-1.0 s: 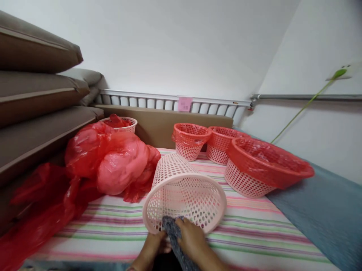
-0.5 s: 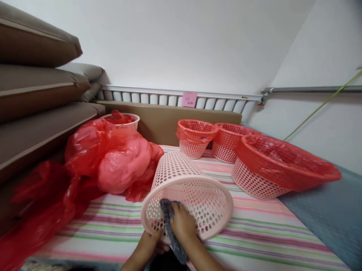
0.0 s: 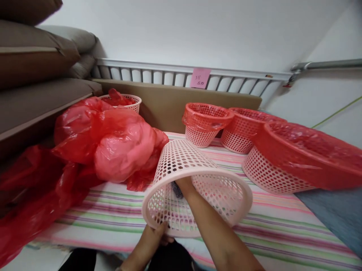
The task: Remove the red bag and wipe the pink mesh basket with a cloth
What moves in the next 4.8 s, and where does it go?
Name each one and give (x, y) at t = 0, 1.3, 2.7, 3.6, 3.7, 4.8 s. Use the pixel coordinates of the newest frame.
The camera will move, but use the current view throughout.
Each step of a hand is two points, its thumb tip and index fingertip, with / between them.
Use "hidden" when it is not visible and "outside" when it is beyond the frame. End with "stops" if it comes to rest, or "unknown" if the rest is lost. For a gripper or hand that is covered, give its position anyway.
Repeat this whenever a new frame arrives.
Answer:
pink mesh basket: (192, 190) (192, 189) (213, 196) (203, 196) (201, 194) (201, 193)
gray cloth: (177, 190) (175, 189) (192, 186) (187, 225) (186, 216) (187, 237)
left hand: (169, 218)/(166, 214) (170, 220)/(167, 217) (192, 222)/(186, 220) (174, 213)/(172, 222) (173, 214)/(172, 221) (178, 219)/(176, 229)
right hand: (174, 164)/(174, 158) (175, 167)/(175, 162) (197, 173)/(195, 168) (193, 221)/(187, 209) (192, 207)/(188, 199) (195, 231)/(189, 218)

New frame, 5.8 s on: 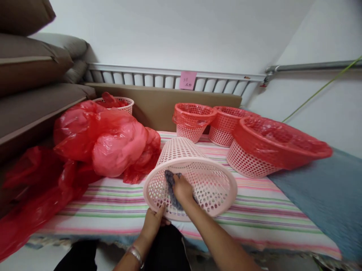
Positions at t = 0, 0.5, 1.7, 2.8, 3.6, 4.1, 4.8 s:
pink mesh basket: (187, 180) (187, 181) (184, 181) (180, 180) stops
gray cloth: (171, 189) (172, 206) (170, 216) hidden (168, 188) (167, 179) (165, 218)
left hand: (168, 202)/(167, 211) (162, 198)/(167, 208) (159, 197)/(161, 205) (159, 199)/(155, 201) (159, 199)/(157, 201) (159, 199)/(157, 203) (159, 201)/(156, 198)
right hand: (177, 183)/(175, 178) (176, 199)/(174, 190) (174, 211)/(171, 201) unknown

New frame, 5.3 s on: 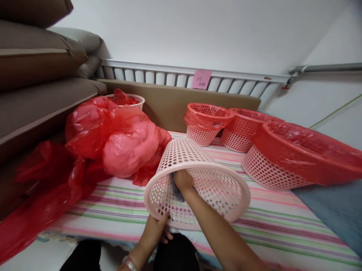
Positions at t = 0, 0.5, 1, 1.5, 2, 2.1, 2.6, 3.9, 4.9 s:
gray cloth: (176, 187) (179, 184) (179, 210) (183, 208) (181, 192) (181, 189) (179, 219) (175, 213) (177, 183)
left hand: (172, 209)/(168, 211) (181, 213)/(180, 217) (173, 211)/(169, 212) (172, 206)/(167, 208) (174, 207)/(169, 209) (174, 207)/(168, 208) (174, 209)/(169, 209) (161, 206)/(159, 210) (169, 210)/(167, 210)
right hand: (178, 172)/(176, 166) (180, 170)/(178, 165) (185, 202)/(181, 193) (189, 199)/(184, 192) unknown

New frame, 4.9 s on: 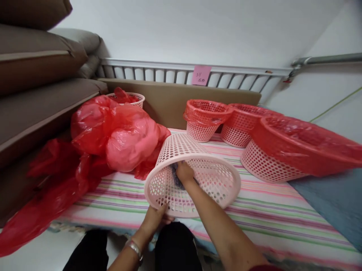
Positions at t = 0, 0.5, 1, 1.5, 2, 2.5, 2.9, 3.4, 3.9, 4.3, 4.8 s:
gray cloth: (176, 177) (176, 210) (177, 177) (174, 205) (173, 181) (176, 175) (181, 172) stops
left hand: (169, 201)/(167, 201) (170, 202)/(166, 199) (170, 202)/(169, 206) (171, 202)/(167, 200) (169, 202)/(167, 202) (168, 216)/(162, 211) (211, 251)/(221, 238) (217, 253)/(225, 240) (224, 269)/(233, 251) (227, 268)/(236, 253) (227, 270)/(233, 252)
right hand: (179, 166)/(178, 162) (181, 204)/(178, 194) (177, 158)/(177, 154) (178, 199)/(176, 190) (177, 171)/(175, 166) (180, 164)/(184, 159) (203, 178)/(197, 175) (207, 182)/(203, 176) (210, 182)/(207, 176) (210, 181)/(210, 176) (210, 179)/(211, 175)

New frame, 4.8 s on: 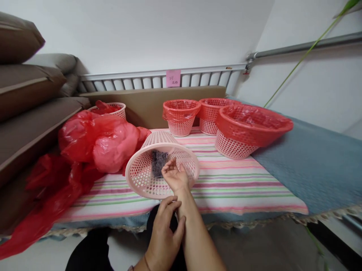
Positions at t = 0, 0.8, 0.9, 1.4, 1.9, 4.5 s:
gray cloth: (159, 163) (159, 163) (159, 163) (159, 163) (159, 163) (160, 183)
left hand: (179, 215)/(181, 203) (176, 218)/(180, 209) (174, 214)/(176, 200) (173, 216)/(175, 202) (174, 216)/(174, 204) (148, 183)/(152, 181)
right hand: (178, 163)/(175, 159) (176, 161)/(174, 156) (175, 161)/(173, 157) (174, 161)/(172, 157) (173, 162)/(173, 157) (155, 167)/(156, 161)

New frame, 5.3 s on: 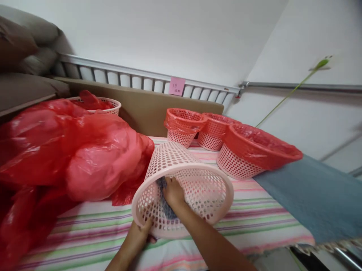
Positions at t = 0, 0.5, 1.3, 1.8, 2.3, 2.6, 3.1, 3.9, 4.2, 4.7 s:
pink mesh basket: (179, 190) (181, 181) (191, 199) (189, 195) (186, 192) stops
gray cloth: (166, 200) (165, 186) (179, 234) (174, 237) (168, 241) (168, 215) (170, 194) (168, 195) (165, 232) (167, 190)
left hand: (155, 213)/(152, 204) (157, 202)/(152, 197) (160, 218)/(160, 222) unknown
right hand: (166, 187)/(165, 179) (164, 173)/(164, 166) (181, 218)/(177, 208) unknown

